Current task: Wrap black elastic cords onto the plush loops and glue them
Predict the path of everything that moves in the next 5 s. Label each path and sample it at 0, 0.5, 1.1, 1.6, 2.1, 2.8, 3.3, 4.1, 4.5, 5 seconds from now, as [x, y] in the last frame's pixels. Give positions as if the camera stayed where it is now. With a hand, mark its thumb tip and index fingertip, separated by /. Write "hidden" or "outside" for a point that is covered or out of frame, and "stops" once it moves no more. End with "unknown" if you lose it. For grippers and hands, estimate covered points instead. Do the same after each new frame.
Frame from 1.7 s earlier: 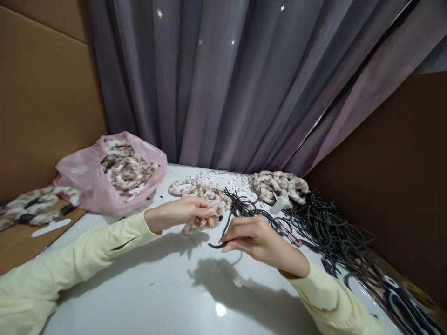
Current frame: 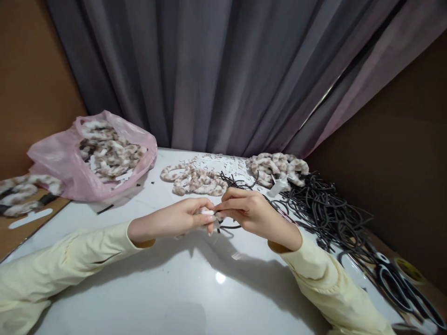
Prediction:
white and brown plush loop: [204, 221] [208, 217] [212, 202] [207, 223] [201, 220] [203, 213] [198, 210] [194, 215] [199, 210] [192, 209]
black elastic cord: [226, 223] [226, 223] [222, 212] [227, 219] [221, 222] [225, 221] [217, 216] [213, 212] [208, 209] [213, 219]
left hand: [221, 218]/[217, 222] [221, 216]/[218, 219] [212, 210]/[213, 202] [209, 235]/[220, 233] [206, 232]/[221, 229] [207, 215]/[212, 210] [203, 200]/[201, 206] [204, 206]/[199, 202] [198, 204]/[199, 201] [191, 218]/[202, 220]
right hand: [219, 211]/[213, 213] [220, 209]/[214, 212] [231, 198]/[219, 201] [224, 209]/[209, 207] [213, 206]/[202, 199] [219, 209]/[202, 196] [217, 209]/[204, 210] [204, 203]/[210, 198] [201, 211]/[207, 225] [217, 213]/[217, 223]

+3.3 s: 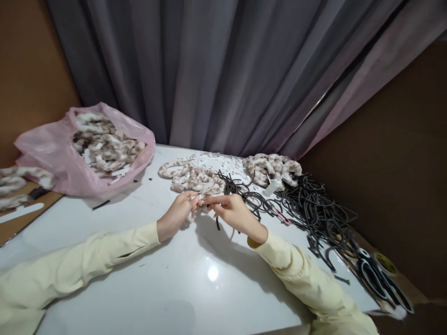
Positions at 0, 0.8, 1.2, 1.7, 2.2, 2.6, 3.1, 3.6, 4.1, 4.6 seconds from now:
white and brown plush loop: [198, 207] [194, 211] [198, 207] [191, 206] [199, 221] [202, 221] [203, 203] [191, 221] [201, 202] [196, 201]
black elastic cord: [216, 213] [213, 209] [207, 206] [212, 216] [215, 219] [212, 219] [216, 209] [207, 206] [210, 205] [207, 208]
left hand: [203, 197]/[200, 203] [204, 202]/[200, 199] [198, 201]/[199, 198] [190, 214]/[202, 217] [204, 231]/[213, 238] [205, 228]/[216, 229] [201, 203]/[203, 198] [201, 205]/[198, 205] [191, 201]/[205, 197] [189, 198]/[204, 195]
right hand: [216, 206]/[203, 207] [204, 199]/[209, 195] [201, 207]/[207, 221] [216, 210]/[217, 220] [213, 207]/[214, 217] [208, 212]/[209, 220] [222, 197]/[213, 195] [204, 211]/[207, 196] [204, 202]/[215, 199] [203, 203]/[208, 219]

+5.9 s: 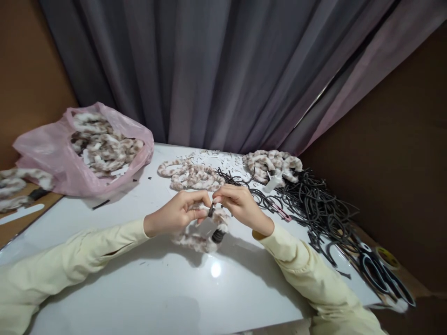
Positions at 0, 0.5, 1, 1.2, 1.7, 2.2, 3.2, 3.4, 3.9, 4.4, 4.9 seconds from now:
white and brown plush loop: [201, 233] [209, 213] [207, 216] [204, 217] [191, 217] [194, 218] [199, 228] [198, 228] [198, 227] [192, 212] [193, 214]
black elastic cord: [212, 208] [212, 205] [211, 206] [209, 202] [201, 206] [202, 205] [208, 205] [208, 206] [208, 206] [200, 194] [202, 198]
left hand: [209, 212]/[205, 213] [198, 208]/[208, 199] [194, 207]/[210, 203] [201, 201]/[205, 200] [197, 207]/[193, 200] [198, 198]/[198, 195] [206, 205]/[203, 208] [201, 209]/[203, 208] [202, 208]/[206, 207] [199, 198]/[194, 197] [203, 195]/[198, 197]
right hand: [214, 196]/[214, 205] [208, 197]/[208, 203] [206, 198]/[208, 204] [211, 192]/[209, 191] [200, 215]/[194, 207] [202, 212]/[210, 223] [211, 198]/[213, 206] [209, 201]/[213, 208] [208, 195]/[208, 199] [201, 212]/[196, 199] [199, 207]/[196, 207]

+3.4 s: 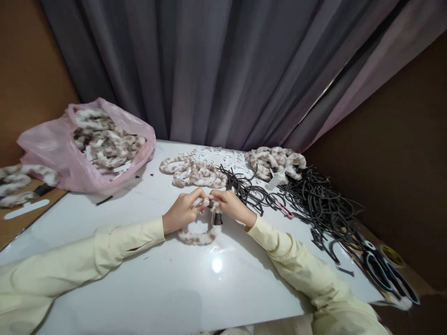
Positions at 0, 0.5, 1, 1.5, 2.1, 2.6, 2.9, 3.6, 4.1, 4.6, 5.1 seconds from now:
white and brown plush loop: [201, 224] [201, 224] [195, 208] [195, 211] [201, 213] [203, 218] [205, 221] [206, 220] [201, 210] [195, 205] [202, 213]
black elastic cord: [211, 203] [211, 203] [203, 191] [205, 195] [206, 199] [212, 200] [211, 200] [215, 201] [203, 192] [201, 188] [207, 194]
left hand: [204, 205]/[206, 205] [204, 205]/[208, 204] [201, 195]/[197, 194] [205, 192]/[200, 194] [202, 198]/[204, 199] [205, 201]/[206, 203] [206, 205]/[207, 207] [200, 210]/[214, 206] [202, 188]/[199, 192] [200, 188]/[195, 192] [206, 190]/[203, 195]
right hand: [212, 198]/[216, 205] [210, 192]/[211, 196] [204, 209]/[198, 196] [201, 203]/[198, 204] [210, 204]/[209, 213] [222, 198]/[213, 201] [213, 196]/[212, 205] [209, 194]/[208, 199] [208, 198]/[203, 199] [200, 202]/[196, 192] [209, 196]/[208, 197]

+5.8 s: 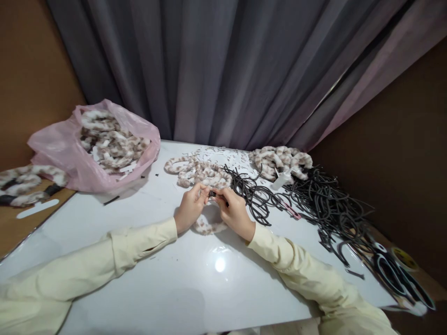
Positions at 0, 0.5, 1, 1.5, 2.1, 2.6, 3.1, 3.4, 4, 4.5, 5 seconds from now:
white and brown plush loop: [210, 215] [209, 215] [201, 207] [203, 209] [204, 211] [205, 218] [209, 222] [210, 224] [210, 219] [210, 220] [208, 212]
black elastic cord: [212, 195] [210, 195] [202, 188] [205, 196] [208, 196] [209, 203] [213, 201] [214, 204] [216, 200] [216, 201] [210, 194]
left hand: [210, 188]/[208, 196] [208, 185]/[205, 194] [202, 181]/[197, 190] [205, 186]/[197, 195] [207, 186]/[203, 194] [209, 194]/[207, 200] [212, 195]/[209, 204] [214, 197]/[210, 205] [215, 195]/[211, 201] [216, 195]/[216, 198] [208, 185]/[205, 192]
right hand: [216, 197]/[213, 197] [215, 199]/[208, 193] [207, 206]/[202, 192] [208, 200]/[214, 196] [206, 203]/[214, 207] [204, 213]/[214, 226] [218, 195]/[222, 203] [214, 197]/[219, 206] [215, 193]/[215, 201] [215, 193]/[215, 200] [219, 195]/[209, 192]

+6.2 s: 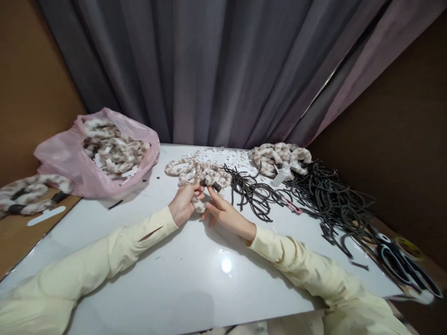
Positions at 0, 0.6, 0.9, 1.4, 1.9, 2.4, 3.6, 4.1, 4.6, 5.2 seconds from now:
white and brown plush loop: [201, 200] [204, 201] [207, 200] [212, 209] [215, 215] [215, 209] [219, 222] [219, 224] [206, 235] [205, 239]
black elastic cord: [203, 184] [207, 188] [212, 192] [213, 199] [219, 201] [221, 203] [224, 224] [225, 221] [221, 226] [220, 227]
left hand: [203, 180]/[199, 187] [205, 186]/[202, 191] [211, 184]/[207, 189] [209, 195]/[210, 199] [218, 197]/[215, 202] [210, 200]/[212, 206] [222, 225]/[223, 234] [222, 222]/[221, 232] [227, 222]/[225, 233] [226, 227]/[223, 233]
right hand: [205, 203]/[204, 185] [207, 198]/[206, 198] [205, 200]/[209, 211] [219, 197]/[224, 204] [222, 196]/[225, 198] [216, 197]/[212, 200] [228, 226]/[223, 223] [228, 225]/[221, 217] [227, 229]/[217, 212] [224, 233]/[217, 226]

